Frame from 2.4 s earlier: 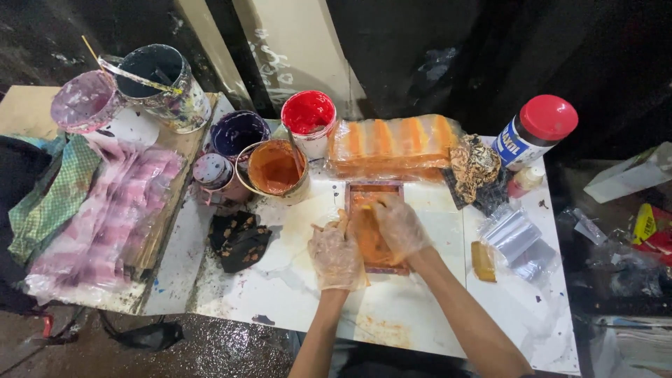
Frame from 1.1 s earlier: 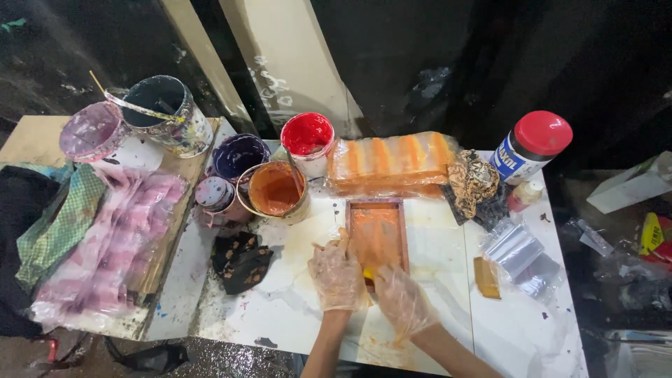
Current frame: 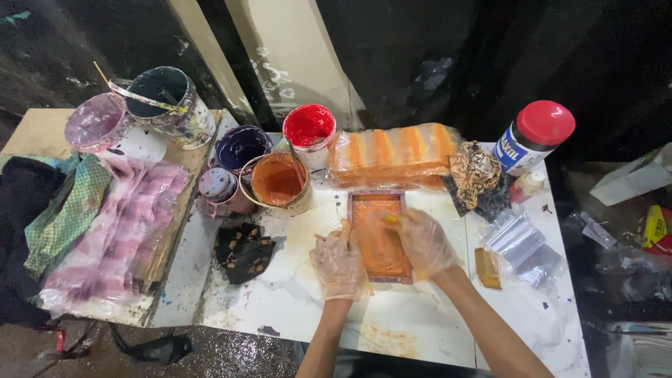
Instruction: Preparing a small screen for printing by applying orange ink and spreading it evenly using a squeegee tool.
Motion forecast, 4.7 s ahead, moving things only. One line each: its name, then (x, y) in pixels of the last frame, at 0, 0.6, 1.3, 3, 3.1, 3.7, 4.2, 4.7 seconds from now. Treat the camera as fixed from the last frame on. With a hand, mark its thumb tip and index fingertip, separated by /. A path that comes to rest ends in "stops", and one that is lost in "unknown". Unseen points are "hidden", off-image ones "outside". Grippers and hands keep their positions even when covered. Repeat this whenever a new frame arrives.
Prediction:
small yellow squeegee: (391, 220) (372, 248) (385, 264) (382, 266) (383, 264) (374, 246) (376, 210) (380, 271)
right hand: (391, 228)/(391, 229) (389, 265)/(386, 262) (400, 224)/(406, 218) (411, 296)/(387, 260) (409, 263)/(391, 249) (392, 248)/(390, 241) (389, 215)/(383, 216) (412, 269)/(401, 256)

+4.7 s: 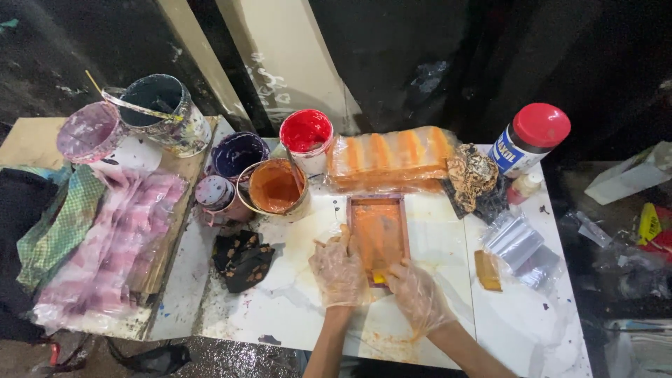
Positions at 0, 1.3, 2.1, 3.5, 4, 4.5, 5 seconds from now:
small wooden printing screen with orange ink: (378, 239) (379, 243) (448, 228) (401, 242) stops
small yellow squeegee: (379, 277) (402, 200) (402, 200) (402, 200) (402, 200) (401, 200) (402, 212)
left hand: (350, 241)/(346, 228) (332, 233)/(312, 225) (327, 232)/(321, 224) (326, 230)/(321, 216) (320, 230)/(316, 218) (382, 251)/(364, 239) (380, 255)/(366, 244)
right hand: (412, 275)/(400, 262) (398, 258)/(408, 269) (470, 254)/(475, 246) (426, 257)/(429, 260) (420, 266)/(429, 253) (413, 199)/(408, 191) (405, 219)/(405, 216)

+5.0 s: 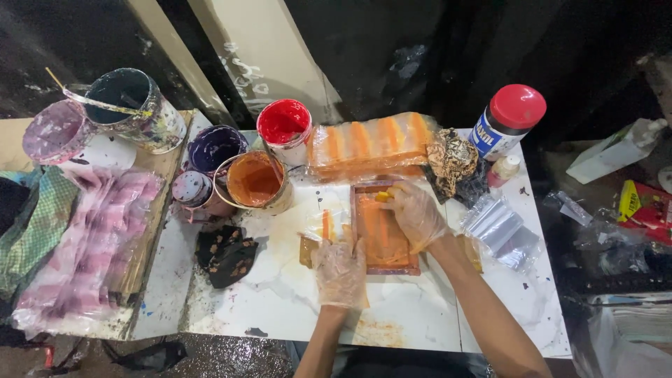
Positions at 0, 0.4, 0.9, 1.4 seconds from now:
small yellow squeegee: (383, 196) (380, 212) (378, 213) (388, 255)
right hand: (386, 203)/(387, 200) (391, 222)/(391, 224) (371, 251)/(378, 213) (402, 247)/(399, 249)

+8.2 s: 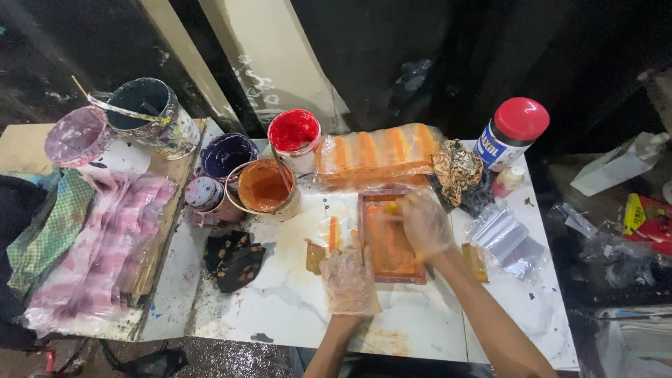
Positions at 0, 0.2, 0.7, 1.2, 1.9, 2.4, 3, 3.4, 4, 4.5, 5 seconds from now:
small wooden printing screen with orange ink: (391, 236) (391, 238) (391, 237) (390, 235) (460, 223) (413, 235) (405, 234) stops
small yellow squeegee: (391, 208) (387, 197) (410, 190) (410, 190) (410, 190) (410, 190) (410, 190) (410, 190) (410, 190) (409, 189) (404, 192)
left hand: (366, 250)/(356, 229) (367, 249)/(354, 228) (356, 257)/(358, 247) (323, 231)/(311, 225) (311, 229)/(309, 228) (307, 226)/(306, 224) (308, 224)/(306, 219) (307, 223)/(306, 220) (304, 238)/(302, 228) (378, 245)/(366, 232) (382, 249)/(372, 228)
right hand: (400, 223)/(399, 214) (405, 195)/(398, 196) (418, 238)/(427, 228) (417, 249)/(420, 247) (490, 245)/(492, 235) (439, 250)/(444, 246) (432, 246)/(438, 253) (433, 246)/(438, 253) (432, 238)/(442, 237) (417, 209)/(413, 196) (410, 194)/(409, 193)

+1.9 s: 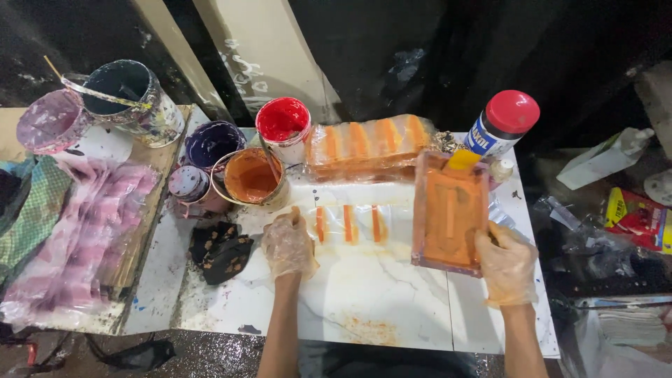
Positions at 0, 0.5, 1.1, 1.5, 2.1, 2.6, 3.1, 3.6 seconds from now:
small wooden printing screen with orange ink: (450, 213) (403, 225) (395, 223) (396, 222) (396, 222) (397, 222) (398, 220) (395, 217)
small yellow squeegee: (462, 161) (462, 161) (462, 161) (462, 161) (462, 161) (397, 180) (393, 184) (390, 218)
left hand: (301, 218)/(299, 217) (297, 215)/(295, 213) (298, 213)/(295, 208) (297, 212)/(295, 209) (293, 227)/(292, 217) (368, 235)/(356, 222) (372, 239)/(363, 217) (372, 239)/(369, 223)
right hand: (479, 235)/(481, 226) (429, 240)/(433, 236) (422, 236)/(428, 243) (423, 236)/(428, 243) (422, 228)/(431, 227) (408, 199)/(404, 186) (401, 184)/(400, 182) (423, 226)/(415, 220)

